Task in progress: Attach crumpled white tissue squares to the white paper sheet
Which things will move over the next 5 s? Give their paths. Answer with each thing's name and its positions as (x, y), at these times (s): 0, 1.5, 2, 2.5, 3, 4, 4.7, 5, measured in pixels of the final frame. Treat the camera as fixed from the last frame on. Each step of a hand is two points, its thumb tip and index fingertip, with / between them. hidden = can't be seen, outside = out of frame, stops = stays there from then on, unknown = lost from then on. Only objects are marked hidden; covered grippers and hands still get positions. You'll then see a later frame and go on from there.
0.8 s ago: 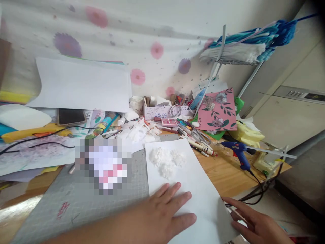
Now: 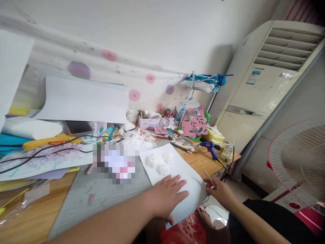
wooden craft stick: (210, 179) hidden hidden (165, 134) (184, 177) (192, 168) (187, 174) (185, 173)
small white tissue square: hidden hidden hidden hidden (175, 179) (168, 177) stops
right hand: (204, 182)/(205, 182) (169, 143)/(170, 145) (141, 144)/(139, 141) (161, 145)/(163, 145) (184, 178)/(181, 177) (184, 170)/(180, 170) (184, 170)/(174, 173) (183, 169)/(173, 172)

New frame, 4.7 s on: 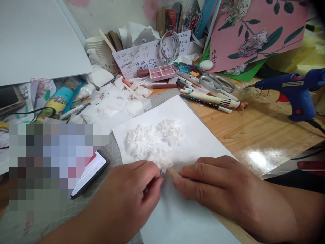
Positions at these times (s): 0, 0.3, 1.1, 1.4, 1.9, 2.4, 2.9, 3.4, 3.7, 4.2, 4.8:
wooden craft stick: (211, 211) (204, 207) (249, 194) (240, 141) (229, 148) (217, 185) (198, 172) (207, 152) (221, 154) (215, 163) (206, 162)
small white tissue square: (165, 174) (164, 172) (171, 177) (178, 151) (170, 153) (161, 164) (159, 165) (156, 166) (159, 163) (158, 161) (145, 171)
left hand: (156, 178)/(153, 189) (156, 180)/(152, 192) (154, 187)/(155, 199) (158, 179)/(164, 171) (151, 169)/(153, 176) (151, 170)/(152, 176) (150, 171)/(154, 173) (148, 168)/(155, 163) (148, 171)/(153, 174) (174, 220)/(174, 225) (167, 207)/(172, 206)
right hand: (201, 198)/(174, 184) (198, 195)/(172, 182) (209, 183)/(193, 184) (210, 144)/(205, 149) (202, 154)/(195, 155) (183, 175)/(172, 176) (171, 166)/(165, 170) (180, 157)/(175, 166) (188, 156)/(180, 161) (191, 165)/(180, 167) (176, 162)/(161, 166)

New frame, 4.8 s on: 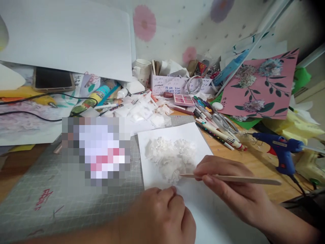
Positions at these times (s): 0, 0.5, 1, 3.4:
wooden craft stick: (230, 178) (239, 161) (235, 189) (212, 154)
left hand: (178, 215)/(181, 215) (182, 216)/(184, 223) outside/(217, 238) (170, 182)/(177, 183)
right hand: (202, 175)/(192, 174) (218, 161)/(210, 156) (237, 186)/(221, 182) (194, 153)/(191, 163)

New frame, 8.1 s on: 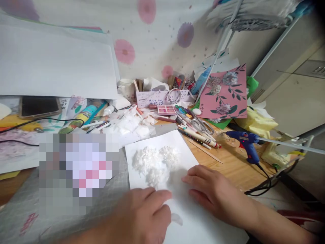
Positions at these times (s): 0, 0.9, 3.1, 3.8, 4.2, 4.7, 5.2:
blue hot glue gun: (245, 140) (245, 140) (245, 140) (245, 140) (245, 140) (245, 140) (258, 151)
small white tissue square: (176, 219) (165, 195) (165, 197) (164, 203) (163, 198) (164, 199) (165, 200)
left hand: (157, 215)/(160, 222) (153, 199)/(155, 207) (150, 201)/(153, 206) (144, 202)/(152, 204) (148, 201)/(154, 205) unknown
right hand: (193, 187)/(183, 182) (176, 189)/(168, 185) (192, 201)/(189, 204) (177, 189)/(171, 187) (176, 187)/(171, 185) (265, 155)/(267, 159) (241, 159)/(242, 155)

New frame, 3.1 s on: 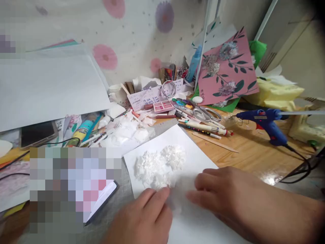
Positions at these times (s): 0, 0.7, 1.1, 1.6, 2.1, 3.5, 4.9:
blue hot glue gun: (262, 120) (262, 120) (262, 120) (262, 120) (284, 131) (213, 216) (220, 219)
small white tissue square: (174, 206) (175, 212) (172, 207) (173, 208) (175, 210) (178, 211) (177, 212)
right hand: (206, 208)/(204, 212) (187, 195)/(179, 193) (185, 192)/(180, 191) (296, 134)/(299, 137) (262, 145)/(262, 139) (217, 206)/(220, 218) (220, 214)/(225, 220)

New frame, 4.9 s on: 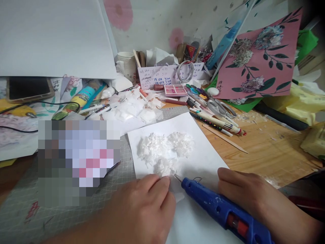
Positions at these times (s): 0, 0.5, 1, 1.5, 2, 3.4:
blue hot glue gun: (223, 210) (220, 213) (226, 211) (230, 205) (218, 214) (223, 214)
small white tissue square: (179, 197) (179, 198) (177, 195) (186, 221) (186, 221) (183, 217)
left hand: (165, 208)/(167, 206) (163, 208)/(166, 206) (165, 208)/(169, 205) (165, 220)/(169, 221) (170, 222)/(171, 222) (167, 215)/(172, 216)
right hand: (220, 205)/(224, 211) (216, 209)/(222, 211) (217, 209)/(224, 209) (219, 201)/(227, 207) (214, 204)/(224, 211) (218, 211)/(226, 213)

